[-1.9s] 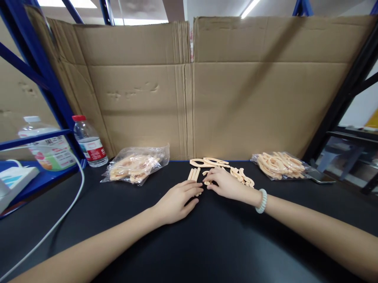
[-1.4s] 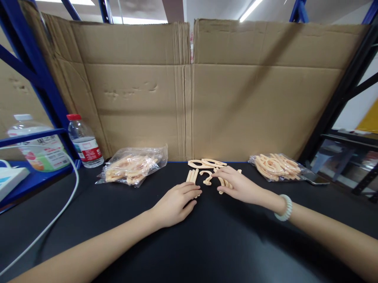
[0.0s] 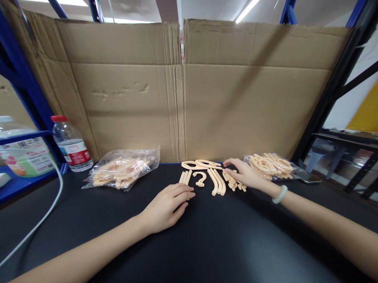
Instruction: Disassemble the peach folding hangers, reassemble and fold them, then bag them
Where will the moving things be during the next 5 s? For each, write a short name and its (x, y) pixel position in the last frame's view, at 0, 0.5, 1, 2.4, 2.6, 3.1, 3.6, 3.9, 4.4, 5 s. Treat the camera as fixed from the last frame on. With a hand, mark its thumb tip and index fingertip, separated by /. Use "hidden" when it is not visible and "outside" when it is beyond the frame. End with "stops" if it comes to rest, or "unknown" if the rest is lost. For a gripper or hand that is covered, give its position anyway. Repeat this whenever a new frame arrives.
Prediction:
peach folding hanger: (209, 163) (206, 163) (213, 153) (205, 216) (206, 211) (201, 230) (200, 239) (196, 242) (185, 212) (187, 216)
thin peach hanger extension: hidden hidden hidden (234, 189) (234, 194) (234, 214) (236, 236) (248, 238) (247, 160) (238, 175)
left hand: (186, 202)/(197, 198) (185, 205)/(196, 203) (184, 203)/(196, 202) (205, 225)/(209, 216) (205, 219)/(209, 210) (205, 215)/(207, 222) (208, 219)/(202, 236) (211, 216)/(207, 233) (196, 194)/(203, 194) (196, 193)/(202, 190)
right hand: (226, 169)/(223, 166) (216, 167)/(210, 161) (222, 153)/(217, 148) (217, 198)/(221, 197) (215, 203)/(218, 204) (214, 211)/(212, 216) (218, 221)/(219, 234) (224, 216)/(221, 227) (241, 172)/(238, 168) (240, 173)/(235, 171)

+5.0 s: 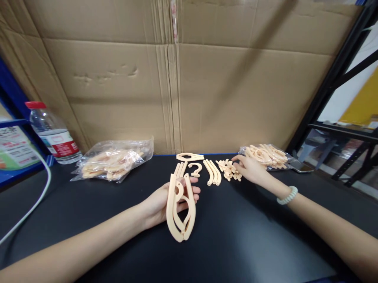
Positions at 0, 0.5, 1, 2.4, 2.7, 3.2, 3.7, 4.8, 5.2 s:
peach folding hanger: (180, 207) (184, 205) (186, 202) (182, 198) (184, 197) (188, 198) (186, 192) (178, 214) (177, 207)
curved peach hanger arm: hidden hidden (211, 188) (213, 172) stops
thin peach hanger extension: hidden hidden hidden hidden hidden hidden (216, 190) (221, 188) (234, 165)
left hand: (190, 184)/(196, 181) (178, 171)/(195, 178) (192, 184)/(196, 204) (187, 179)/(189, 193) (195, 196)/(194, 193) (196, 191)/(196, 188) (191, 188)/(193, 185) (192, 190)/(191, 203) (185, 176)/(183, 186)
right hand: (235, 164)/(231, 162) (195, 232)/(198, 231) (204, 208)/(203, 211) (207, 182)/(203, 184) (210, 192)/(199, 188) (208, 207)/(197, 196) (211, 177)/(209, 173) (214, 186)/(213, 193) (235, 162)/(228, 166)

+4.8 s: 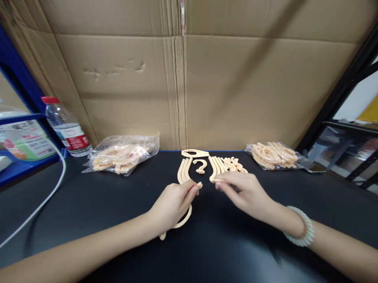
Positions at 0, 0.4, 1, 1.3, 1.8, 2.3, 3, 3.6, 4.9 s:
peach folding hanger: (183, 208) (183, 201) (189, 197) (190, 199) (190, 196) (184, 198) (168, 170) (176, 174) (175, 166)
peach hanger hook: hidden hidden hidden (210, 193) (216, 194) (213, 200) (218, 186) (217, 181) (200, 165)
thin peach hanger extension: (227, 184) (240, 162) (237, 165) (237, 165) hidden hidden hidden hidden hidden
left hand: (197, 185)/(195, 198) (191, 172)/(188, 181) (190, 172)/(186, 180) (188, 172)/(185, 170) (205, 210)/(202, 215) (199, 220)/(198, 225) (171, 175)/(180, 177) (177, 179)/(179, 181) (186, 187)/(194, 184)
right hand: (220, 182)/(218, 189) (241, 159)/(234, 163) (213, 210)/(201, 198) (210, 219)/(209, 213) (210, 213)/(214, 215) (207, 225)/(211, 226) (214, 193)/(210, 195) (215, 190)/(210, 188) (230, 176)/(222, 162)

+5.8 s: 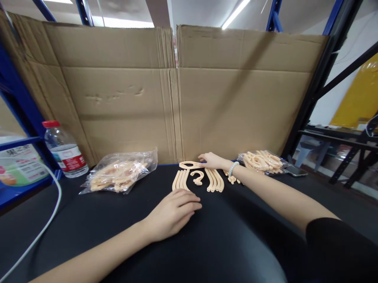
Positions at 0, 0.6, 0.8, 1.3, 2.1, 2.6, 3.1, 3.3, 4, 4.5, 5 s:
peach folding hanger: (193, 165) (201, 154) (208, 168) (204, 199) (204, 203) (197, 215) (195, 222) (196, 226) (198, 231) (187, 222) (183, 207)
thin peach hanger extension: hidden hidden hidden hidden (210, 181) (219, 189) (222, 193) (222, 197) (231, 229) (231, 198) (233, 165)
left hand: (191, 209)/(202, 207) (190, 212)/(201, 211) (187, 197)/(192, 189) (197, 201)/(200, 199) (202, 213)/(206, 210) (206, 203)/(208, 208) (208, 208)/(205, 220) (208, 212)/(201, 227) (208, 216)/(200, 232) (205, 203)/(202, 218) (191, 184)/(197, 188)
right hand: (198, 165)/(197, 161) (210, 152)/(206, 149) (220, 164)/(218, 158) (216, 197)/(211, 191) (216, 192)/(216, 189) (213, 200)/(213, 200) (212, 204)/(210, 207) (213, 207)/(211, 212) (219, 219)/(214, 227) (224, 194)/(216, 201) (238, 167)/(234, 165)

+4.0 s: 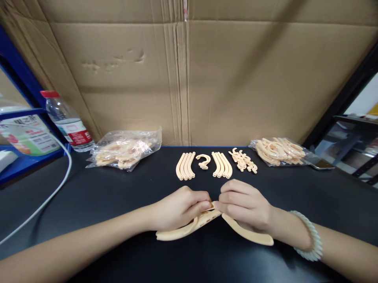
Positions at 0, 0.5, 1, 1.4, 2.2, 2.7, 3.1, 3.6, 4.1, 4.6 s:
peach folding hanger: (200, 221) (188, 208) (183, 192) (190, 194) (200, 192) (194, 185) (194, 184) (195, 185) (195, 185) (199, 189)
thin peach hanger extension: (245, 231) (254, 192) (245, 150) (239, 154) (239, 154) (239, 154) hidden hidden hidden hidden
curved peach hanger arm: hidden hidden hidden hidden (220, 192) (237, 177) (234, 162) (235, 167) (232, 164) (232, 164)
left hand: (211, 204)/(202, 218) (209, 189)/(205, 204) (194, 167)/(201, 172) (197, 174)/(201, 172) (204, 178)/(202, 187) (198, 172)/(200, 180) (197, 171)/(201, 178) (199, 172)/(202, 179) (198, 172)/(202, 181) (203, 178)/(203, 182)
right hand: (224, 208)/(218, 215) (234, 182)/(223, 189) (249, 153)/(244, 151) (231, 169)/(225, 164) (213, 201)/(213, 205) (222, 191)/(221, 201) (237, 167)/(234, 171) (241, 166)/(233, 170) (236, 173)/(232, 175) (219, 206)/(206, 206)

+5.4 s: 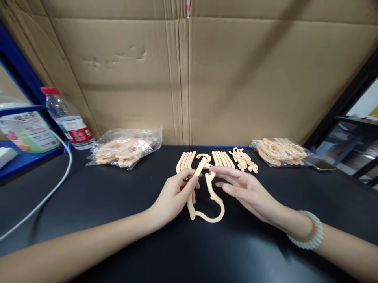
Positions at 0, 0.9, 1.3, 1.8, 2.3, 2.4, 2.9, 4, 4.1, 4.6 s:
peach folding hanger: (195, 193) (196, 198) (195, 201) (188, 209) (183, 198) (186, 196) (190, 193) (197, 195) (194, 194) (182, 181)
thin peach hanger extension: (212, 187) (233, 208) (232, 208) (225, 203) (255, 148) (250, 149) (241, 155) (242, 159) stops
left hand: (201, 176)/(200, 184) (203, 192)/(200, 192) (205, 196)/(199, 197) (202, 190)/(197, 199) (200, 173)/(197, 180) (198, 170)/(196, 177) (197, 169)/(194, 174) (208, 204)/(210, 204) (207, 203)/(207, 207) (202, 204)/(204, 212)
right hand: (223, 186)/(212, 169) (216, 190)/(215, 203) (214, 194)/(220, 209) (217, 199)/(226, 213) (255, 144)/(248, 147) (252, 147)/(245, 148) (249, 158)/(236, 156) (214, 210)/(217, 205) stops

